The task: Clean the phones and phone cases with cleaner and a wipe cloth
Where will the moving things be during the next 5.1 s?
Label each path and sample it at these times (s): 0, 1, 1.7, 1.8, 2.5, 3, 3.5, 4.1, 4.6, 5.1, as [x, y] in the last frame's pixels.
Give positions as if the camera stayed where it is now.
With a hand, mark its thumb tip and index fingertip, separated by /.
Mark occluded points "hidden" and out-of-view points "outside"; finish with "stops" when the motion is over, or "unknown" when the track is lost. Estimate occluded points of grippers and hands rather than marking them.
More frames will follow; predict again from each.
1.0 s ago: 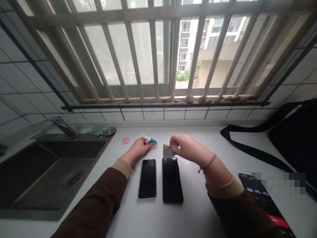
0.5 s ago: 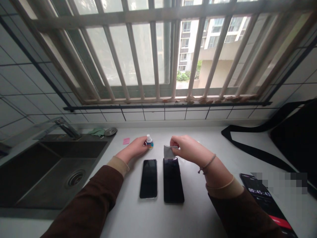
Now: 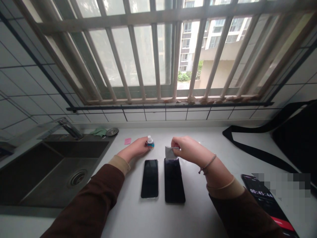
gray wipe cloth: [169, 153] [171, 154] [162, 156] [162, 155] [165, 157] [165, 158] [169, 161] [170, 163] stops
left hand: [153, 147]/[152, 146] [146, 144]/[139, 129] [160, 152]/[162, 150] [159, 151]/[161, 149] [162, 154]/[165, 150] [163, 155]/[166, 150] [168, 158]/[170, 153] [170, 161]/[172, 156] [169, 160]/[171, 155] [168, 159]/[171, 161]
right hand: [177, 150]/[175, 150] [178, 150]/[175, 151] [176, 154]/[177, 157] [172, 158]/[173, 160] [171, 158]/[172, 157] [170, 162]/[170, 162] [172, 157]/[173, 153] [172, 157]/[174, 153] [173, 153]/[176, 150] [172, 154]/[173, 157]

